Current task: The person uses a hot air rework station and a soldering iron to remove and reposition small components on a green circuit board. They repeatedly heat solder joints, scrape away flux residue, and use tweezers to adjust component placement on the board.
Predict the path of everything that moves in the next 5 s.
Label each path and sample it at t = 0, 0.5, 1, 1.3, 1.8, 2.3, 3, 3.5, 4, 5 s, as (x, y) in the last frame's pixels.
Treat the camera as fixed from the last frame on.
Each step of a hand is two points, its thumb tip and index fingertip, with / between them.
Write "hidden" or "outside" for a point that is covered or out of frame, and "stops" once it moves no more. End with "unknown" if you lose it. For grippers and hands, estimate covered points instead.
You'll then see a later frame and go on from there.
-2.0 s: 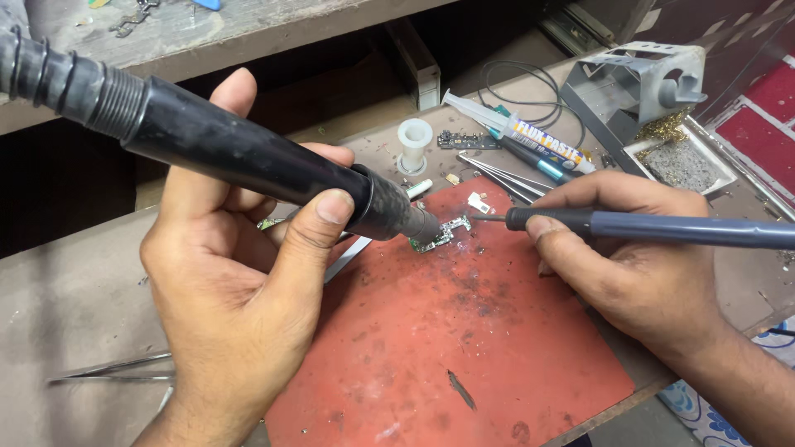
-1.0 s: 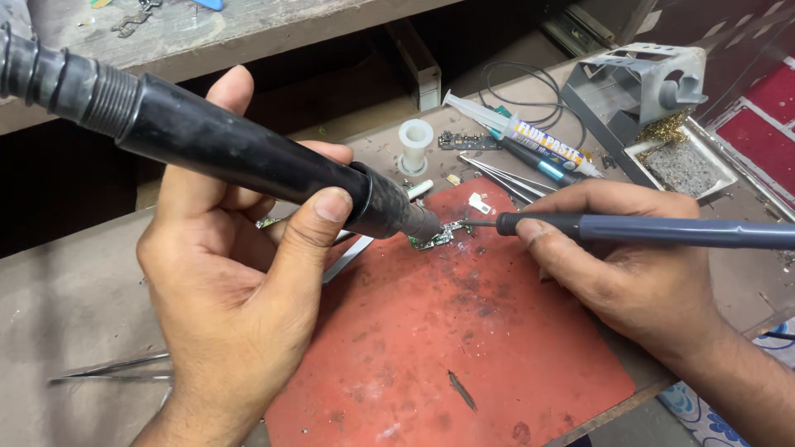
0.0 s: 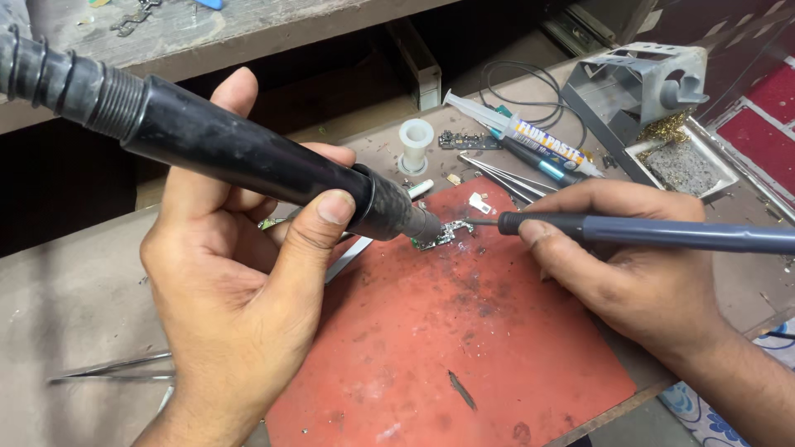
right hand: (536, 230)/(530, 219) (532, 237)/(527, 222) (531, 236)/(527, 223) (531, 236)/(528, 222) (532, 236)/(528, 222) (531, 237)/(528, 221) (535, 229)/(530, 219) (541, 227)/(535, 224) (544, 229)/(538, 222) (527, 243)/(523, 225)

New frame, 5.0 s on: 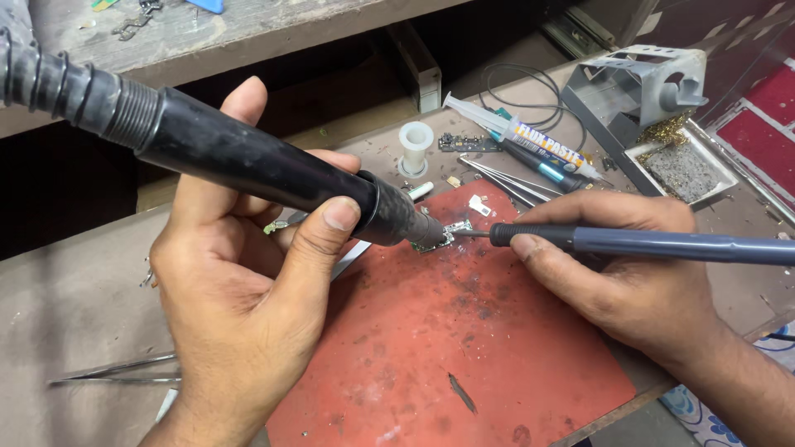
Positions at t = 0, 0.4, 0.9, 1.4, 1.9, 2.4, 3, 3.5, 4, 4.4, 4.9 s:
black hot air gun: (256, 163) (254, 164) (254, 164) (250, 163) (237, 157) (237, 158) (237, 160) (239, 158) (227, 153) (224, 151) (257, 169)
small green circuit board: (447, 236) (447, 236) (447, 236) (447, 236) (447, 236) (447, 236) (447, 236) (447, 236) (441, 231) (443, 221) (441, 218)
left hand: (346, 202)/(256, 93) (345, 201)/(254, 93) (344, 202)/(254, 95) (342, 200)/(251, 92) (336, 193)/(242, 82) (337, 198)/(241, 87) (335, 195)/(242, 85) (335, 197)/(242, 86) (327, 190)/(232, 78) (327, 189)/(230, 78) (349, 210)/(258, 90)
right hand: (527, 246)/(523, 229) (527, 248)/(522, 229) (527, 247)/(523, 232) (531, 248)/(525, 233) (531, 247)/(526, 230) (532, 249)/(525, 234) (530, 248)/(526, 233) (527, 250)/(524, 236) (517, 262)/(513, 240) (525, 250)/(519, 228) (522, 223)/(518, 200)

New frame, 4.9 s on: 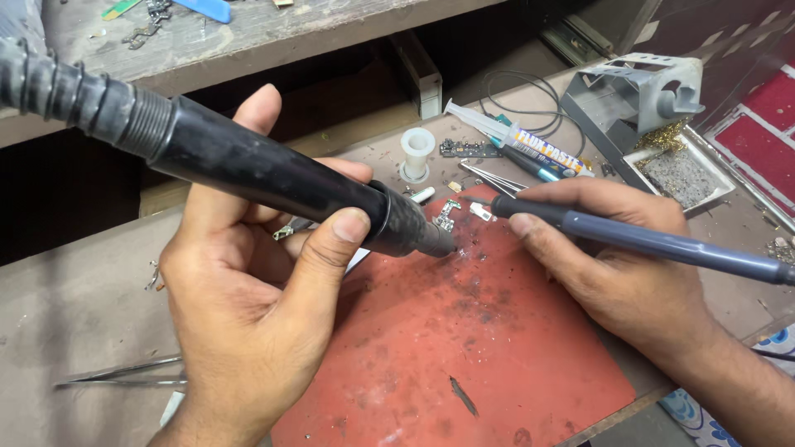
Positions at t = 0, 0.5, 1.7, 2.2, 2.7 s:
black hot air gun: (265, 173) (247, 163) (243, 159) (207, 152) (228, 168)
blue soldering iron: (624, 236) (625, 247) (635, 250) (640, 254) (630, 259)
small green circuit board: (443, 221) (437, 248) (441, 238) stops
left hand: (354, 212)/(266, 96) (339, 206)/(254, 89) (328, 203)/(254, 93) (314, 193)/(221, 83) (327, 199)/(235, 96)
right hand: (524, 227)/(520, 204) (527, 240)/(521, 219) (535, 248)/(531, 236) (543, 247)/(535, 233) (530, 253)/(527, 234)

